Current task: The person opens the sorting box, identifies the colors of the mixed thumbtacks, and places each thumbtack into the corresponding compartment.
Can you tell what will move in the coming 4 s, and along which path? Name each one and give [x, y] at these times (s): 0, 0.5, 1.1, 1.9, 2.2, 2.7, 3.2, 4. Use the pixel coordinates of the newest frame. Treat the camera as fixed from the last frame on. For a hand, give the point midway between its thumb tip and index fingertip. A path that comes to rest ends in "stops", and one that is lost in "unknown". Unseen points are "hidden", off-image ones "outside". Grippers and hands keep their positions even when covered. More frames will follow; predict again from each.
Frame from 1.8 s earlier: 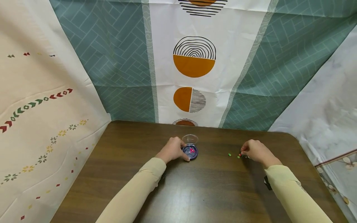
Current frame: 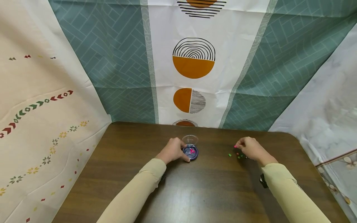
pink thumbtack: [235, 147] [230, 146] [215, 143] [195, 149] [193, 150] stops
right hand: [235, 147] [229, 147] [214, 144] [193, 150] [193, 151] [194, 151] [218, 143] [237, 155]

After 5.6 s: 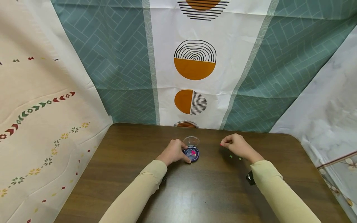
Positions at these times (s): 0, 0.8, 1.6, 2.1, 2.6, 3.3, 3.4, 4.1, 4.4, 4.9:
coral pink thumbtack: [221, 144] [200, 144] [194, 150] [194, 150] [194, 151] hidden hidden hidden hidden hidden
right hand: [220, 145] [198, 144] [192, 151] [193, 151] [194, 150] [219, 141] [223, 142] [250, 151] [250, 157] [249, 161]

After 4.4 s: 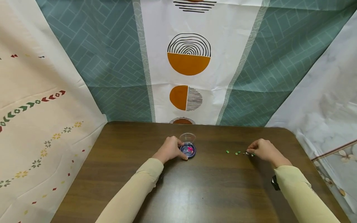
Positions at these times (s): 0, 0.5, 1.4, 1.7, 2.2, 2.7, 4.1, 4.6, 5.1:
white thumbtack: [246, 153] [246, 153] [245, 152] [242, 148] [232, 144] [215, 141] [185, 146] stops
right hand: [246, 151] [245, 155] [245, 152] [242, 149] [232, 144] [215, 141] [183, 148] [186, 147] [203, 145]

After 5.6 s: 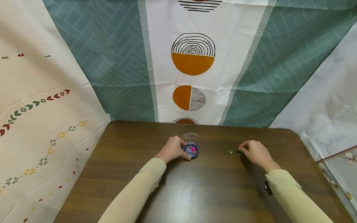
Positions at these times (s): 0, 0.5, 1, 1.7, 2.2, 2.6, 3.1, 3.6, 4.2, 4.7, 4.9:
white thumbtack: [251, 155] [251, 155] [250, 154] [245, 150] [228, 142] [214, 140] [200, 141] [190, 145] [188, 147] stops
right hand: [238, 150] [250, 156] [250, 156] [244, 150] [227, 142] [213, 140] [199, 141] [188, 146] [186, 148] stops

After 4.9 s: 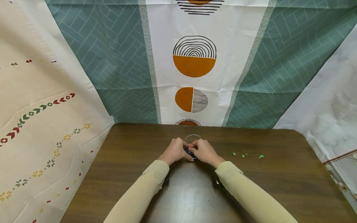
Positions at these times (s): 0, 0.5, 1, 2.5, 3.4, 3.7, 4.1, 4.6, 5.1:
white thumbtack: [250, 156] [250, 156] [250, 156] [251, 156] [245, 150] [235, 144] [224, 141] [206, 142] [194, 147]
right hand: [187, 150] [188, 150] [202, 145] [250, 157] [245, 152] [235, 145] [224, 142] [205, 144] [192, 148]

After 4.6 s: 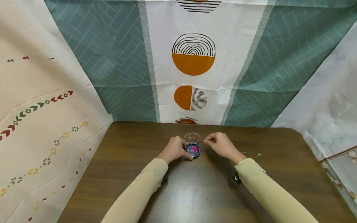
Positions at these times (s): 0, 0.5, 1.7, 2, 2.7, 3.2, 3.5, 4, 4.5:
white thumbtack: [204, 141] [192, 145] [190, 146] [190, 146] [190, 148] hidden hidden hidden hidden
right hand: [203, 142] [191, 146] [188, 146] [189, 146] [226, 144] [260, 156] [259, 157] [257, 158] [256, 158]

